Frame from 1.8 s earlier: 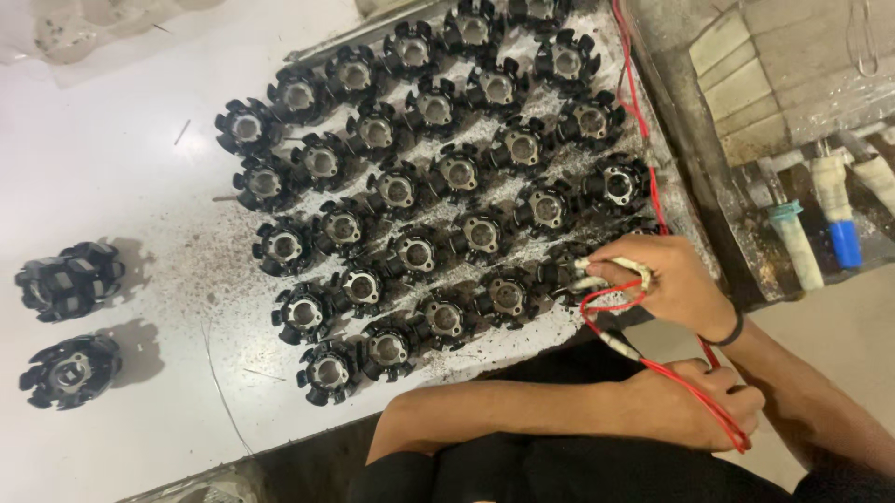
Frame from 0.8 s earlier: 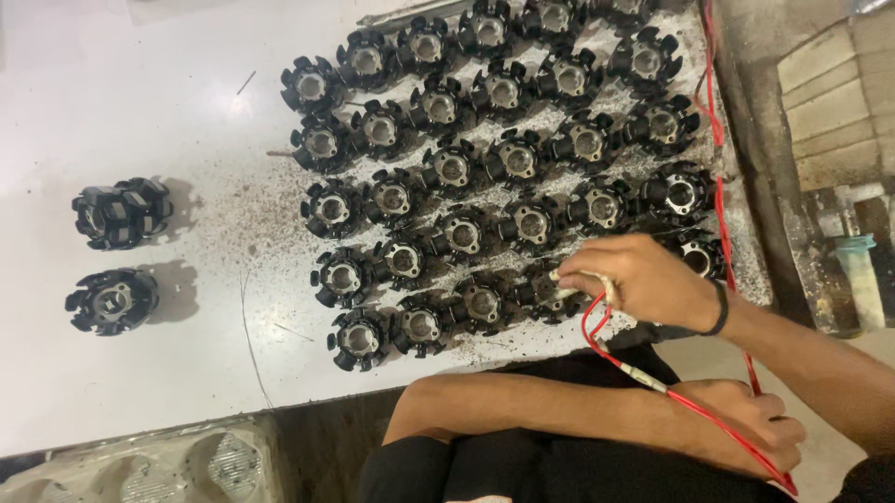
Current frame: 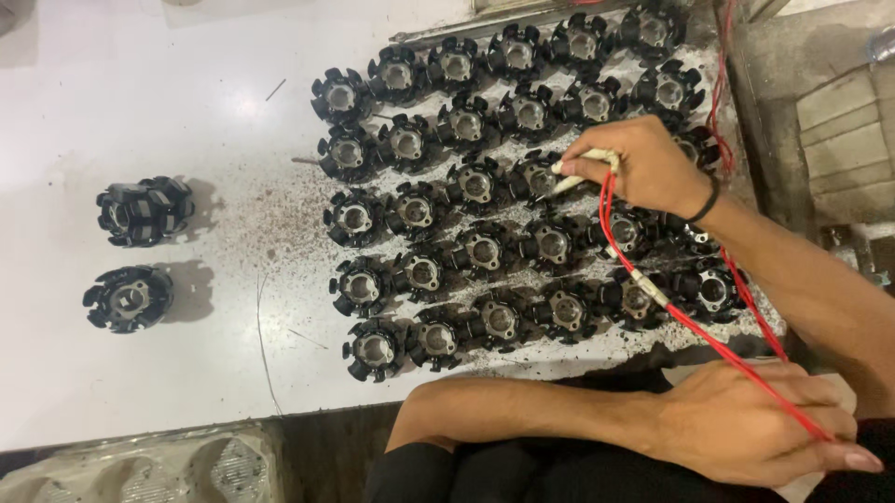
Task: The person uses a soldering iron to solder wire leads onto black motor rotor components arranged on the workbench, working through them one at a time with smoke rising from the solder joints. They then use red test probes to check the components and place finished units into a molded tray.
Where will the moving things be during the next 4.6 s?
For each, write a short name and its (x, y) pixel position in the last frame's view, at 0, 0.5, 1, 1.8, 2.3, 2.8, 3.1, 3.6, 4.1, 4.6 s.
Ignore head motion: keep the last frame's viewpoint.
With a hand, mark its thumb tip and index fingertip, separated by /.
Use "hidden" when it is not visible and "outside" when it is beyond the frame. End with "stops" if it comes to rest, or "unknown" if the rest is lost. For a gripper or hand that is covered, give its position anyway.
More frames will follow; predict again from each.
test probes with red leads: (590, 165) (576, 87) (562, 30) (458, 25) (471, 70) (479, 114) (494, 173) (525, 242) (512, 260) (535, 326)
left hand: (855, 475)/(811, 451) (823, 389)/(824, 375) (807, 342)/(785, 322) (752, 332)/(713, 260) (752, 377)/(723, 317) (782, 424)/(748, 346) (803, 454)/(768, 377) (809, 487)/(778, 416) outside/(778, 430) outside/(801, 465)
right hand: (571, 171)/(570, 162) (553, 102)/(553, 92) (538, 48)/(541, 38) (441, 39)/(448, 27) (460, 78)/(461, 69) (471, 123)/(473, 114) (481, 178)/(480, 167) (500, 247)/(498, 234) (490, 262)/(490, 251) (511, 336)/(506, 323)

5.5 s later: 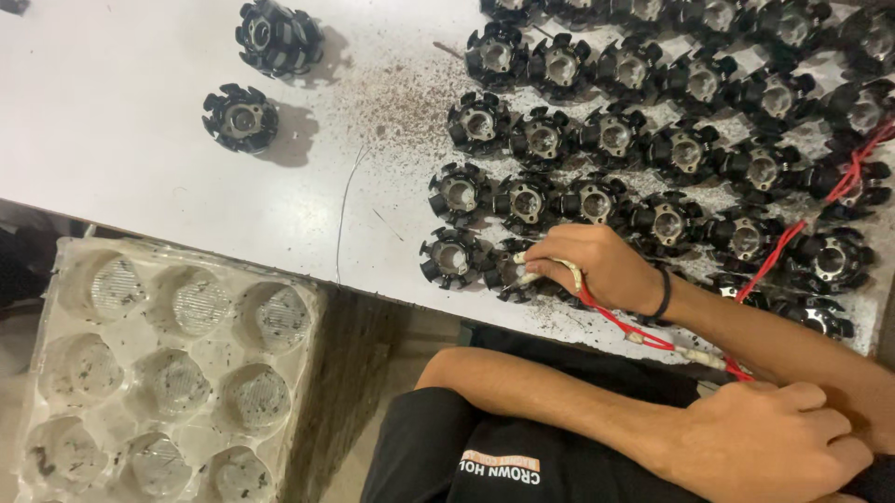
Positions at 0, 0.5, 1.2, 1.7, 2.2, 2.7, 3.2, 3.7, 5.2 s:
test probes with red leads: (557, 270) (580, 197) (581, 191) (580, 192) (573, 191) (603, 110) (615, 18) outside outside
left hand: (833, 481)/(833, 461) outside/(839, 438) (863, 501)/(854, 420) (853, 490)/(836, 405) (861, 496)/(851, 413) (871, 445)/(862, 348) (868, 398)/(836, 299) (865, 400)/(834, 295) (826, 369)/(804, 264)
right hand: (532, 272)/(531, 261) (553, 194)/(557, 187) (557, 187)/(561, 181) (552, 191)/(556, 183) (556, 183)/(556, 174) (568, 119)/(571, 110) (581, 33)/(584, 24) outside outside

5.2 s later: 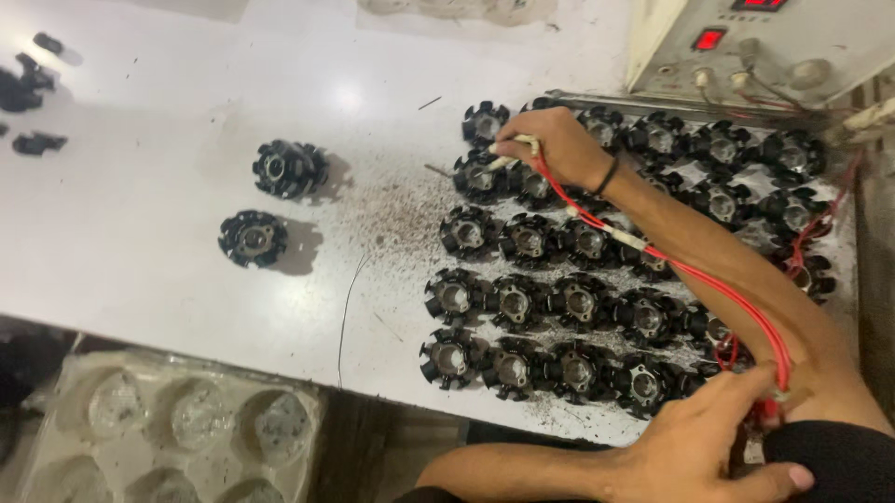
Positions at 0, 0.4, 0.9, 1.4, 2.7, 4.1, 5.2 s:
test probes with red leads: (520, 147) (507, 164) (499, 223) (492, 284) (492, 377) hidden hidden
clear molded plastic tray: (179, 447) (179, 447) (179, 447) (179, 447) (179, 447) outside outside
left hand: (794, 487)/(760, 379) (806, 490)/(760, 385) outside/(790, 423) outside/(825, 439) outside/(852, 483) (311, 449)/(302, 460) outside
right hand: (489, 143)/(491, 136) (476, 162)/(481, 154) (478, 228)/(478, 218) (474, 287)/(472, 276) (467, 378)/(463, 363) (788, 263)/(787, 233) (302, 465)/(274, 470)

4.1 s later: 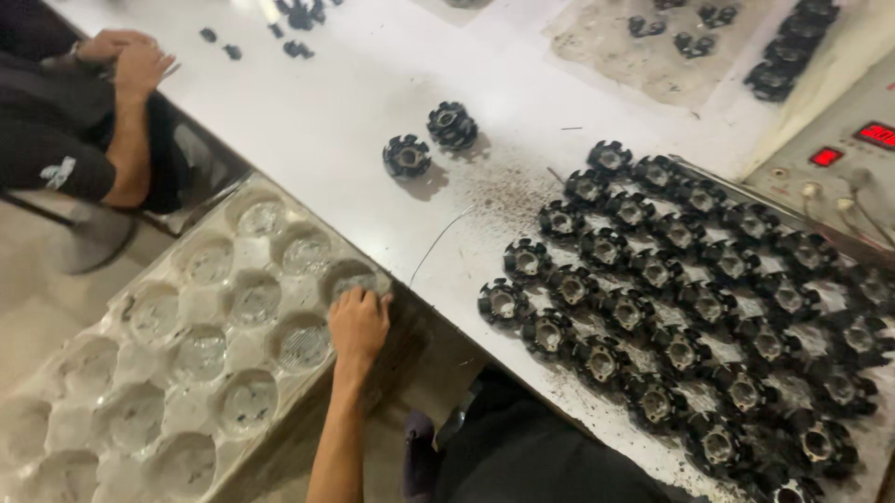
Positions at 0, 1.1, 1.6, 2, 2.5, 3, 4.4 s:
clear molded plastic tray: (200, 352) (168, 352) (50, 272) (369, 252) (419, 178) (428, 154) (463, 129)
black motor rotor: (608, 158) (608, 158) (608, 158) (604, 154) (575, 170) (561, 130) (590, 113)
left hand: (385, 297)/(373, 304) (218, 290)/(248, 285) (260, 304)/(238, 268) (561, 326)/(571, 300) (573, 257)/(591, 246) (589, 201)/(580, 170) (541, 272)/(533, 242)
right hand: (821, 262)/(829, 250) (375, 303)/(357, 294) (452, 217)/(444, 198) (562, 155)/(594, 129) (557, 182)/(571, 149) (549, 153)/(556, 104) (621, 167)/(642, 142)

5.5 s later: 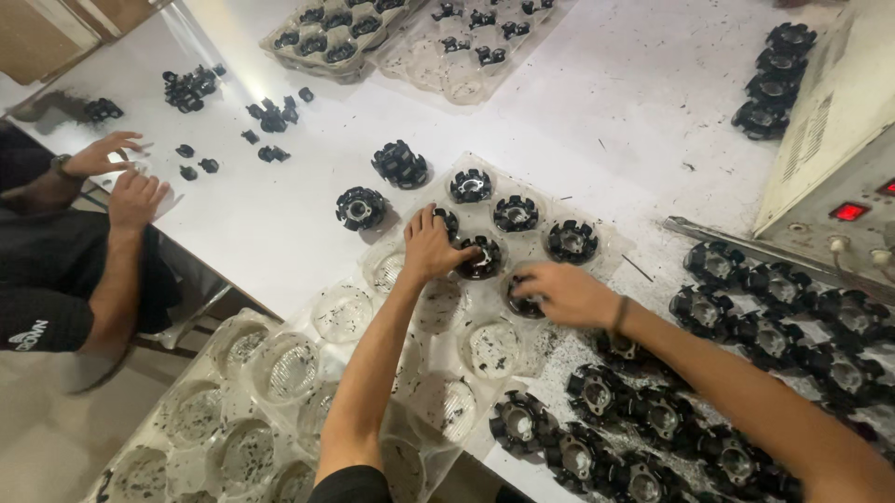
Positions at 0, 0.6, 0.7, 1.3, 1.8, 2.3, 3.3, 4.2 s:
clear molded plastic tray: (427, 307) (427, 307) (427, 307) (427, 307) (427, 307) (452, 323) (541, 254) (541, 254)
black motor rotor: (527, 293) (548, 286) stops
black motor rotor: (597, 395) (589, 393) (590, 397) (498, 336) (598, 281) stops
black motor rotor: (520, 422) (530, 428) (531, 428) (480, 330) (445, 264) (490, 221) stops
black motor rotor: (579, 458) (579, 458) (579, 458) (606, 453) (481, 355) (382, 277) (454, 264) (454, 264)
black motor rotor: (715, 263) (715, 263) (715, 263) (715, 263) (715, 263) (715, 263) (700, 282) (522, 299)
black motor rotor: (699, 309) (699, 309) (699, 309) (699, 309) (699, 309) (699, 309) (699, 309) (563, 346)
left hand: (481, 248)/(437, 219) (514, 468)/(513, 426) (509, 475)/(515, 430) (595, 487)/(604, 462) (471, 276)/(448, 259) (420, 294)/(375, 284) (588, 404)/(582, 376) (463, 331)/(443, 321)
right hand: (544, 294)/(511, 295) (626, 438)/(572, 413) (614, 431)/(562, 393) (502, 372)/(471, 321) (576, 343)/(565, 293) (574, 312)/(572, 300) (679, 290)/(707, 259) (525, 335)/(508, 281)

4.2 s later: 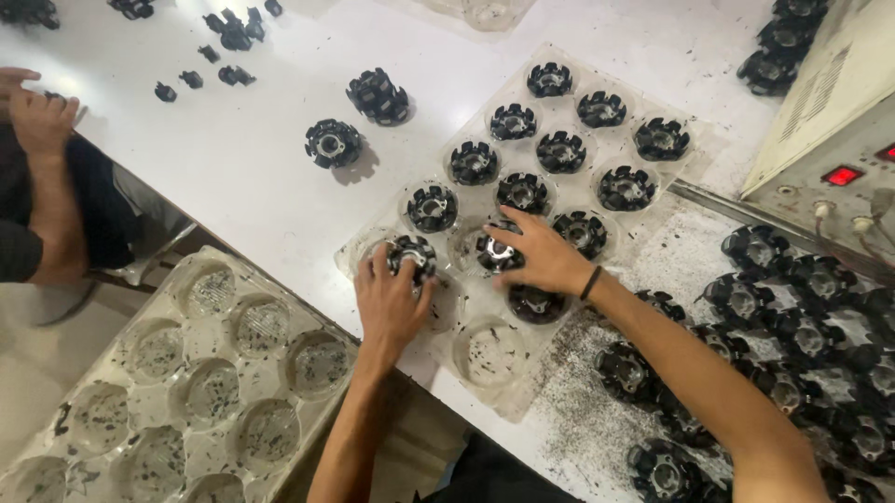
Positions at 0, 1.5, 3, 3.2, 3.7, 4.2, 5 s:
clear molded plastic tray: (203, 394) (147, 449) (509, 211) (505, 201) (503, 201) (512, 205) (512, 205)
black motor rotor: (499, 249) (454, 268) hidden hidden hidden hidden hidden
black motor rotor: (537, 299) (512, 307) hidden hidden hidden hidden hidden
black motor rotor: (410, 260) (360, 279) hidden hidden hidden hidden hidden
black motor rotor: hidden hidden (729, 175) (697, 93) (618, 84) stops
black motor rotor: hidden hidden hidden hidden hidden (743, 356) (700, 376)
black motor rotor: hidden hidden hidden hidden hidden (844, 290) (802, 377)
left hand: (436, 279)/(415, 268) (185, 406)/(195, 425) (603, 106)/(612, 77) (606, 100)/(614, 64) (591, 106)/(613, 68) (680, 361)/(743, 360) (666, 360)/(673, 348)
right hand: (500, 287)/(486, 230) (425, 369)/(400, 320) (700, 189)/(724, 171) (663, 106)/(687, 91) (708, 164)/(712, 161) (813, 303)/(849, 297) (760, 400)/(815, 383)

